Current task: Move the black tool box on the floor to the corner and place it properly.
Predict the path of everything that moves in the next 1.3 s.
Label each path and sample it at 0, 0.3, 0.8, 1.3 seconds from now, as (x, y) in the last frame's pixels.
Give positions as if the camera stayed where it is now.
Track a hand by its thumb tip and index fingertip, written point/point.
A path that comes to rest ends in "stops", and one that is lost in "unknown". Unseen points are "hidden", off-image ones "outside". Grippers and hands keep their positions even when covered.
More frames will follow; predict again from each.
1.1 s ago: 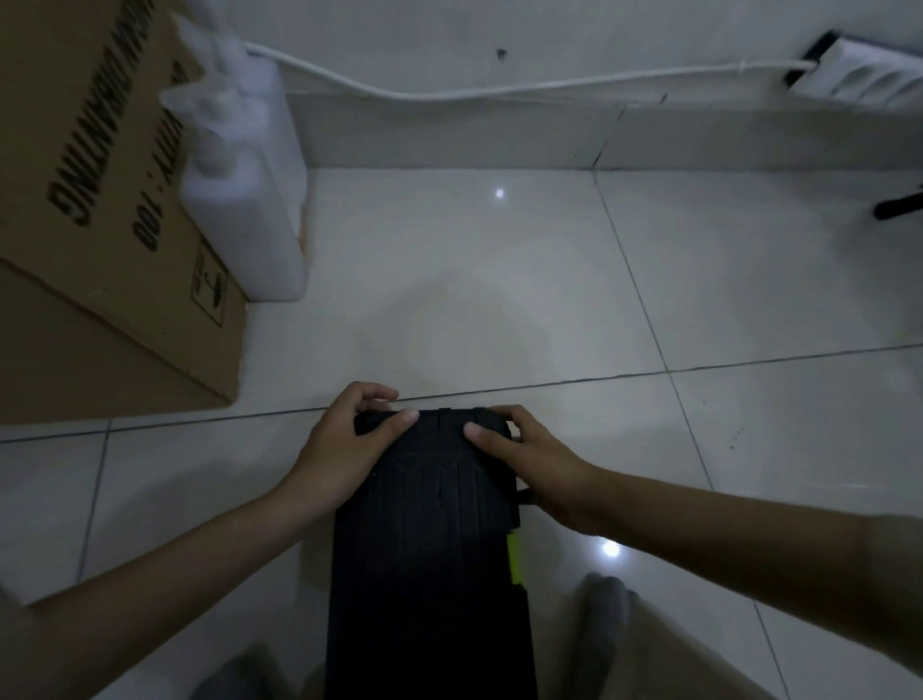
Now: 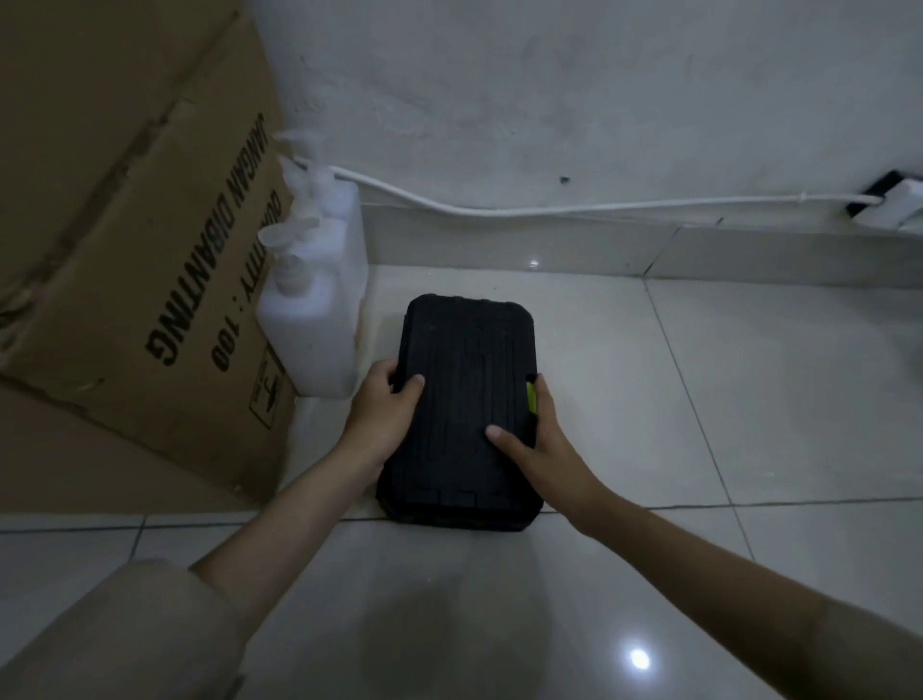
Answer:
black tool box with green latch: (463, 407) (451, 377) (430, 335) (426, 325)
left hand: (426, 366)/(407, 352) (474, 479)/(439, 374) (445, 417)/(412, 326) (429, 403)/(403, 322)
right hand: (485, 426)/(522, 366) (474, 380)/(494, 340) (458, 424)/(476, 338) (464, 413)/(464, 333)

